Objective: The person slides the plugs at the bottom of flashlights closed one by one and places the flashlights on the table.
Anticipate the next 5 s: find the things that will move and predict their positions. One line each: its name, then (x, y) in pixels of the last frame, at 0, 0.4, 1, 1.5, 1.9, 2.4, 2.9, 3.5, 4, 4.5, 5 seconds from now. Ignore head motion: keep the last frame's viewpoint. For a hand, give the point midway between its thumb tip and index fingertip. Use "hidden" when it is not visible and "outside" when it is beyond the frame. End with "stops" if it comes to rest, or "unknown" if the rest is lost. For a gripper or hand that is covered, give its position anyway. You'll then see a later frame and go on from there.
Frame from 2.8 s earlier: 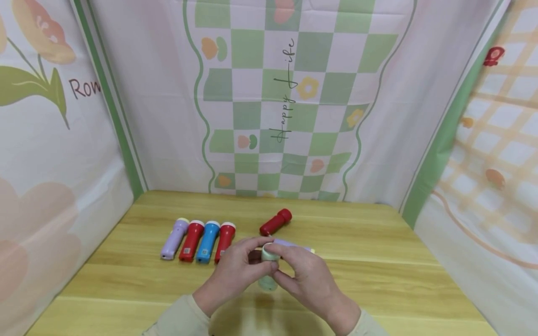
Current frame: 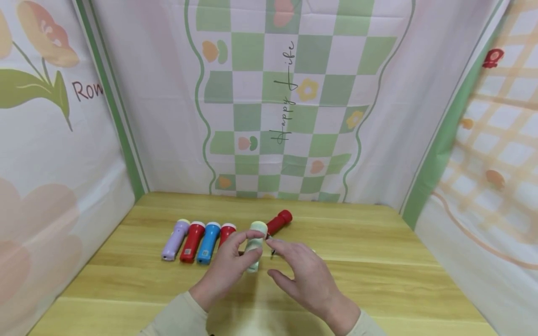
pale green flashlight: (255, 246) (255, 247) (254, 250) (253, 253) (251, 248) (252, 242) (249, 241) (247, 243) (243, 239) stops
left hand: (274, 241) (268, 239) (268, 249) (265, 250) (264, 252) (262, 250) (261, 250) (262, 261) (258, 259) stops

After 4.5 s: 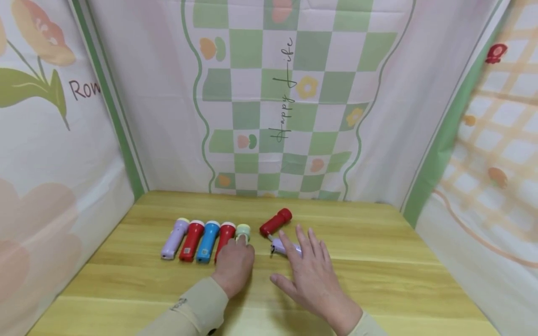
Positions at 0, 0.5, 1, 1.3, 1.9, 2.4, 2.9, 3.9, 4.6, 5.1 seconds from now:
left hand: (257, 257) (258, 256) (265, 249) (273, 236) (282, 227) (287, 230) (285, 238) (281, 240) (285, 226) (289, 221)

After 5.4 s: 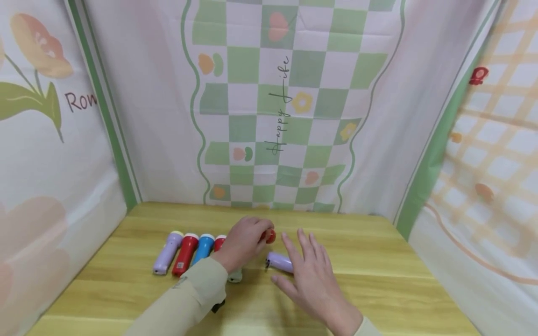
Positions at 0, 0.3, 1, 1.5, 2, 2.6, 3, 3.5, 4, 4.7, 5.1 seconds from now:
all-red flashlight: (267, 235) (263, 241) (267, 262) (269, 267) (263, 269) (259, 273) (258, 276) (257, 280) (256, 282) stops
left hand: (282, 233) (278, 235) (289, 248) (289, 249) (282, 252) (279, 256) (279, 258) (278, 262) (277, 266) stops
right hand: (288, 255) (287, 251) (285, 245) (283, 248) (277, 252) (275, 256) (276, 260) (274, 266) (272, 269) stops

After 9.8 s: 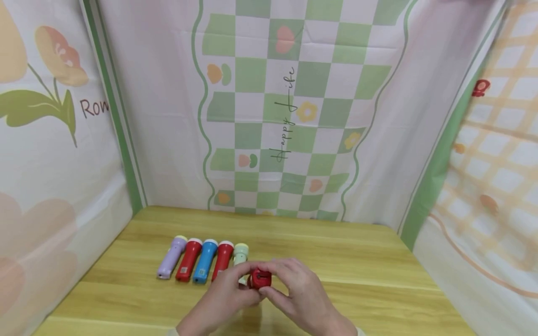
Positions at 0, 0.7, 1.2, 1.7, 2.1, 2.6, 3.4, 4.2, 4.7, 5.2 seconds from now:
all-red flashlight: (260, 279) (257, 275) (256, 270) (250, 257) (254, 254) (262, 260) (261, 251) (261, 252) (263, 253) (258, 255)
left hand: (279, 278) (271, 258) (273, 258) (267, 245) (270, 247) (278, 257) (274, 260) (271, 265) (272, 266) (271, 270)
right hand: (270, 277) (266, 283) (266, 284) (278, 278) (286, 274) (289, 275) (295, 272) (295, 275) (297, 275) (300, 274)

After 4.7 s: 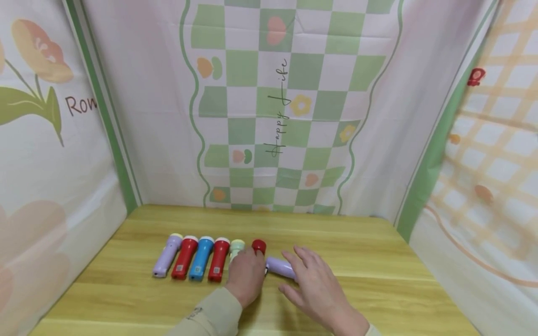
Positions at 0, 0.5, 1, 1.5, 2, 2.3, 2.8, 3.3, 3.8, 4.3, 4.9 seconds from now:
left hand: (269, 262) (268, 266) (269, 267) (292, 266) (290, 269) (288, 273) (287, 274) (291, 268) (296, 260) stops

